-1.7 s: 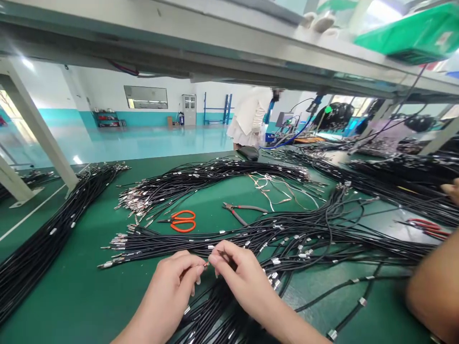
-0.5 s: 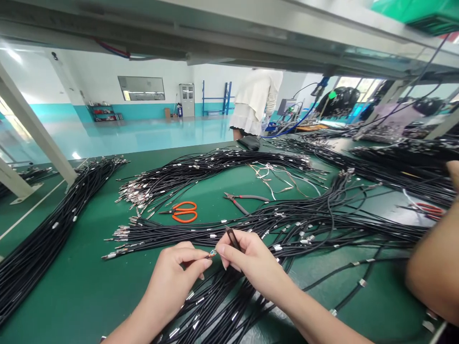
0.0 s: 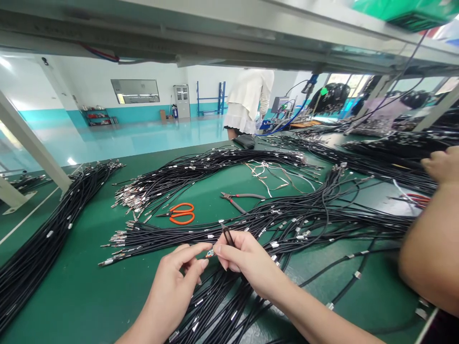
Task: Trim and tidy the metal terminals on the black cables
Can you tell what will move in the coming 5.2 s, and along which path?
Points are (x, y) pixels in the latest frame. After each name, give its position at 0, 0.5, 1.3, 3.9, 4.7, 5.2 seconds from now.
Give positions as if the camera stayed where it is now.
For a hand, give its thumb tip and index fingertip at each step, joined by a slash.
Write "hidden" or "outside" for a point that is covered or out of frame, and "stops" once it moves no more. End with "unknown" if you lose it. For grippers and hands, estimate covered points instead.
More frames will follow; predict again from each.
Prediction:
small dark thread snips: (229, 239) (229, 239) (229, 244) (256, 235) (245, 246) (240, 240)
black cable with metal terminal: (203, 259) (202, 257) (201, 257) (213, 244) (213, 252) (211, 251)
left hand: (207, 259)/(214, 247) (206, 257)/(213, 254) (205, 255)/(209, 254) (204, 256)/(200, 266) (210, 251)/(207, 272) (211, 251)/(204, 269)
right hand: (215, 246)/(219, 255) (214, 246)/(219, 255) (214, 247)/(218, 258) (227, 233)/(219, 236) (223, 233)/(227, 251) (222, 234)/(232, 257)

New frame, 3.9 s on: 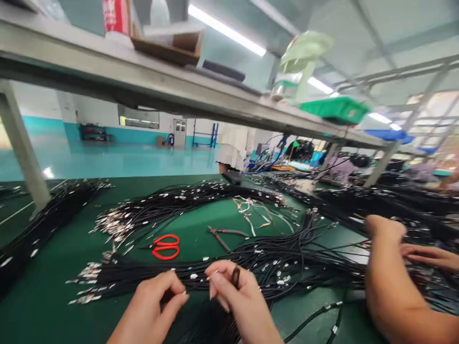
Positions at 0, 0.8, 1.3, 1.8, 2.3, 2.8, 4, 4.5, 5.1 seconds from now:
small dark thread snips: (235, 278) (225, 290) (220, 284) (221, 292) (216, 293) (215, 294) (221, 287) hidden hidden
black cable with metal terminal: (194, 287) (193, 297) (190, 296) (192, 299) (190, 305) (190, 305) (177, 325) hidden hidden
left hand: (183, 302)/(177, 315) (190, 295)/(184, 322) (191, 296)/(180, 319) (193, 302)/(196, 306) (195, 304)/(191, 330) (193, 302)/(202, 296) (176, 328)/(184, 327) unknown
right hand: (209, 274)/(201, 279) (205, 275)/(207, 296) (204, 276)/(211, 304) (203, 278)/(211, 307) (198, 285)/(208, 314) (197, 284)/(202, 313) (200, 283)/(201, 299) (196, 337)/(163, 343) outside

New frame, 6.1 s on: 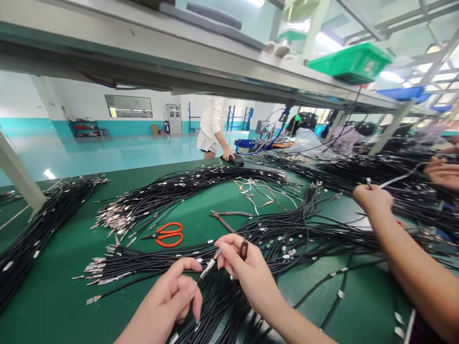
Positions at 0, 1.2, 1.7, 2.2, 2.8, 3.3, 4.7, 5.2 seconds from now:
small dark thread snips: (243, 251) (226, 268) (225, 268) (227, 264) (228, 263) (225, 264) (226, 267) (227, 267)
left hand: (200, 277)/(205, 271) (204, 280)/(207, 282) (204, 278)/(206, 276) (204, 277)/(202, 277) (204, 278)/(204, 269) (205, 280)/(206, 277) (201, 282)/(204, 270) (200, 280)/(204, 274)
right hand: (219, 241)/(216, 244) (208, 264)/(215, 281) (207, 264)/(217, 282) (208, 261)/(214, 278) (207, 261)/(215, 279) (207, 266)/(218, 284) (209, 260)/(215, 283) (209, 264)/(217, 283)

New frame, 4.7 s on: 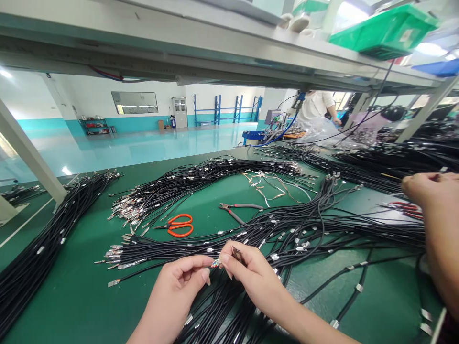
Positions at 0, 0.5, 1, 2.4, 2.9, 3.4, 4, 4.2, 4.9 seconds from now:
black cable with metal terminal: hidden hidden hidden hidden hidden (203, 246) (211, 266) stops

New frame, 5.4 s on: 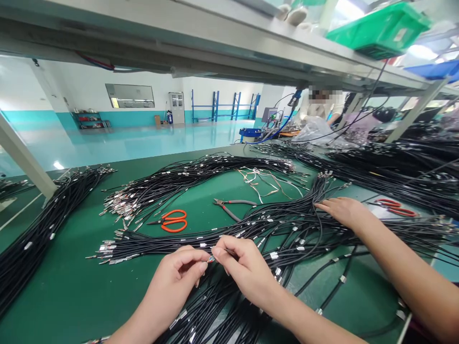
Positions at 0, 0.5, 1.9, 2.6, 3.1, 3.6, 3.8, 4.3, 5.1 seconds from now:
black cable with metal terminal: (207, 262) (206, 263) (201, 262) (141, 342) hidden hidden hidden hidden hidden
left hand: (209, 261)/(216, 261) (209, 262)/(215, 263) (202, 262)/(209, 258) outside outside/(179, 325) outside (150, 301)/(160, 305) (152, 267)/(157, 268) (133, 250)/(126, 264)
right hand: (214, 246)/(224, 266) (214, 248)/(225, 269) (211, 247)/(220, 267) (203, 299)/(189, 305) (187, 263)/(179, 265) (184, 233)/(178, 238) (187, 240)/(179, 246) (190, 242)/(180, 247) (160, 286)/(162, 284)

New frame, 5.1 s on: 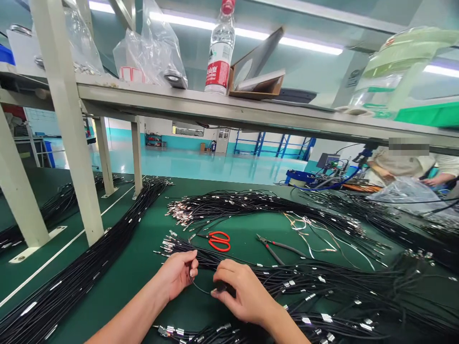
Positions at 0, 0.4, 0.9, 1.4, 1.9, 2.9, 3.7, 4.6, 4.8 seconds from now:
small dark thread snips: hidden hidden hidden (258, 252) (254, 262) (252, 261) (250, 260) (245, 260) (245, 261)
black cable with metal terminal: (202, 290) (205, 301) (199, 278) (216, 268) (223, 266) stops
left hand: (196, 249)/(193, 257) (205, 264)/(207, 262) (184, 245)/(181, 233) (221, 269)/(219, 289) (229, 266)/(231, 262) (225, 264)/(228, 258) (226, 267)/(228, 263) (224, 265)/(225, 262) (223, 263)/(224, 255)
right hand: (217, 284)/(217, 284) (228, 268)/(219, 251) (229, 273)/(218, 261) (239, 241)/(234, 245) (233, 252)/(226, 258) (232, 252)/(233, 261) (231, 252)/(232, 263) (229, 258)/(235, 275) (230, 259)/(235, 273)

